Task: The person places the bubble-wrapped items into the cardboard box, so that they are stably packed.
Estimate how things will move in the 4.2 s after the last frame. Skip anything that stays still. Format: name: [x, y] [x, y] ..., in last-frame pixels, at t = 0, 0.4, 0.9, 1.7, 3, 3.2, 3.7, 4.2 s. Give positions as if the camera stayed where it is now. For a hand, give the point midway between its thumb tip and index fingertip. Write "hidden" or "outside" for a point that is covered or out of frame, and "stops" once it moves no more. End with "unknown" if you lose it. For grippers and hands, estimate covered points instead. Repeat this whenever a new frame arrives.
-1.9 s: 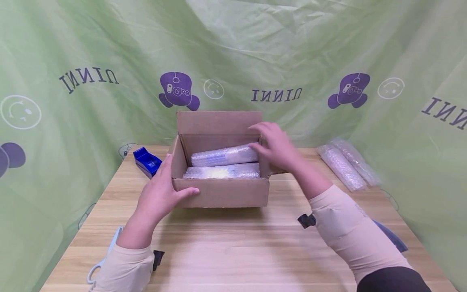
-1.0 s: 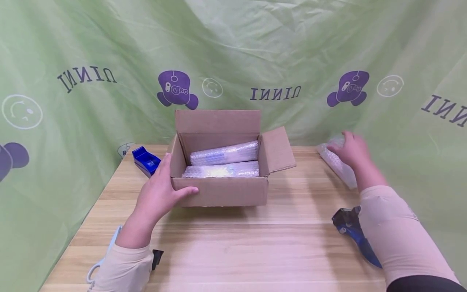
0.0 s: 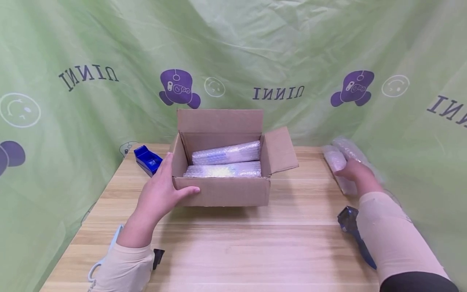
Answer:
bubble-wrapped oblong item: [341, 170] [340, 165] [333, 140] [273, 111] [222, 165] stops
right hand: [342, 166] [341, 159] [335, 136] [286, 115] [229, 166] [228, 167] [228, 166] [266, 124]

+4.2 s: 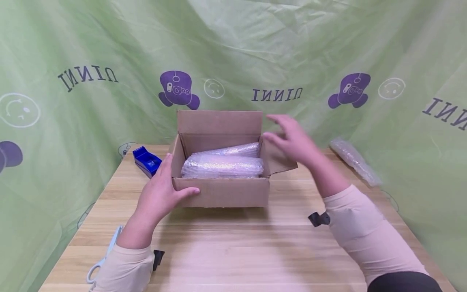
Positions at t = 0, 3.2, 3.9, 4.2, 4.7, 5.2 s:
bubble-wrapped pinkish oblong item: [355, 161] hidden [328, 138] [315, 126] [269, 122] [230, 143]

